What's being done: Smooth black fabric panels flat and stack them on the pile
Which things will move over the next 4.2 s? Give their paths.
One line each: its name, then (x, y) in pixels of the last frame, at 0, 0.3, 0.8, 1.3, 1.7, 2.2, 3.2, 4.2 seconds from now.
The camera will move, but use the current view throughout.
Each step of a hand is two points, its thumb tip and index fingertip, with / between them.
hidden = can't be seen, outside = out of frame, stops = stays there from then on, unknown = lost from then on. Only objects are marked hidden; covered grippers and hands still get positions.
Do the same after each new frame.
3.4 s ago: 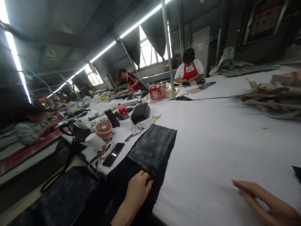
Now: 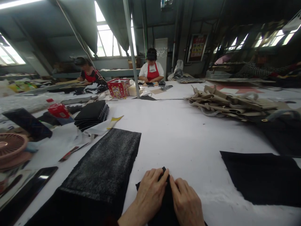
black fabric panel: (167, 204) (166, 201) (166, 201) (166, 200) (166, 203) (169, 221) outside outside
left hand: (162, 183)/(170, 171) (162, 182)/(169, 171) (162, 182)/(169, 170) (162, 182)/(168, 171) (161, 181)/(166, 169) (165, 183)/(170, 174) (163, 186)/(177, 176) (164, 191)/(178, 183)
right hand: (177, 188)/(170, 177) (177, 189)/(169, 177) (177, 188)/(169, 177) (176, 187)/(168, 177) (175, 187)/(169, 178) (179, 188)/(171, 180) (191, 210)/(182, 197) (193, 213)/(184, 201)

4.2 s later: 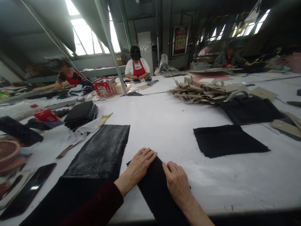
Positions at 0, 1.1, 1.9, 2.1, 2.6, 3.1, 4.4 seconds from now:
black fabric panel: (156, 190) (161, 191) (164, 192) (164, 193) (165, 195) (167, 190) (171, 188)
left hand: (149, 162)/(158, 154) (155, 167)/(164, 161) (157, 172)/(172, 168) (159, 175)/(172, 169) (159, 178)/(180, 176) (158, 178)/(183, 180) (159, 179)/(185, 183)
right hand: (168, 170)/(162, 164) (182, 183)/(173, 174) (186, 190)/(179, 180) (188, 191)/(180, 181) (190, 194)/(184, 183) (194, 197)/(186, 184) (198, 203)/(190, 186)

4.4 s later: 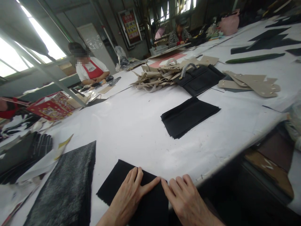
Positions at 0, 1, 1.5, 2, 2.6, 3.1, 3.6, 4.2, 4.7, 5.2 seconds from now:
black fabric panel: (140, 196) (138, 198) (138, 191) (170, 158) (186, 119) stops
left hand: (135, 186)/(159, 177) (134, 188)/(144, 171) (134, 175)/(136, 172) (156, 152)/(158, 155) (169, 113)/(170, 111) (147, 138)/(146, 136) outside outside unknown
right hand: (172, 193)/(162, 179) (150, 188)/(146, 175) (160, 180)/(155, 177) (189, 145)/(184, 146) (191, 100)/(185, 100) unknown

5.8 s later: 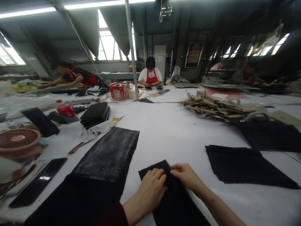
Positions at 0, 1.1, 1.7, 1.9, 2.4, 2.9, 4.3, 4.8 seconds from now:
black fabric panel: (170, 198) (162, 182) (162, 180) (162, 180) (162, 179) (163, 178) (167, 202) (169, 207)
left hand: (165, 187)/(168, 179) (160, 171)/(166, 165) (160, 171)/(165, 165) (160, 171)/(165, 164) (159, 171)/(165, 164) (159, 171)/(165, 164) (158, 171)/(166, 164) (159, 175)/(168, 167)
right hand: (170, 172)/(169, 171) (170, 175)/(165, 168) (169, 175)/(164, 168) (169, 175)/(164, 168) (169, 174)/(164, 168) (170, 174)/(164, 167) (172, 175)/(167, 170) (179, 183)/(172, 176)

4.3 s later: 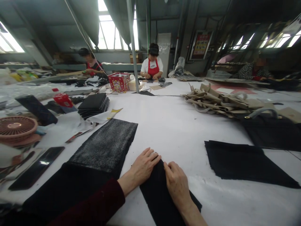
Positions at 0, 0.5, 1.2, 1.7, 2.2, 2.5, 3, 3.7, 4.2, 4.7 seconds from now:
black fabric panel: (160, 195) (161, 198) (167, 207) (168, 205) (168, 204) (169, 205) (170, 206) (170, 205) (171, 201) (171, 201)
left hand: (154, 164)/(162, 157) (155, 168)/(164, 160) (160, 174)/(169, 167) (162, 177)/(174, 171) (165, 179)/(178, 177) (164, 181)/(181, 181) (168, 187)/(186, 186) (173, 195)/(193, 195) (172, 196)/(194, 198) (167, 195)/(195, 201)
right hand: (168, 168)/(163, 163) (174, 177)/(168, 170) (183, 188)/(176, 178) (188, 194)/(180, 185) (192, 198)/(183, 190) (194, 203)/(186, 192) (199, 211)/(191, 197) (205, 217)/(197, 203) (210, 224)/(200, 206) (209, 225)/(200, 204)

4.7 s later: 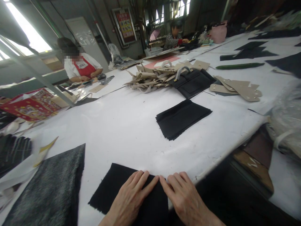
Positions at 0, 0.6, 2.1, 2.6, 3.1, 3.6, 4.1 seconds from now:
black fabric panel: (135, 198) (134, 200) (133, 203) (133, 201) (132, 196) (132, 197) (129, 200)
left hand: (135, 193)/(158, 177) (139, 190)/(157, 175) (130, 202)/(132, 183) (133, 204)/(136, 184) (134, 206)/(135, 184) (133, 207)/(139, 188) (132, 204)/(136, 184)
right hand: (170, 189)/(160, 177) (176, 182)/(162, 176) (177, 180)/(173, 176) (152, 182)/(148, 187) (150, 176)/(147, 185) (149, 175)/(147, 182) (145, 176)/(138, 172)

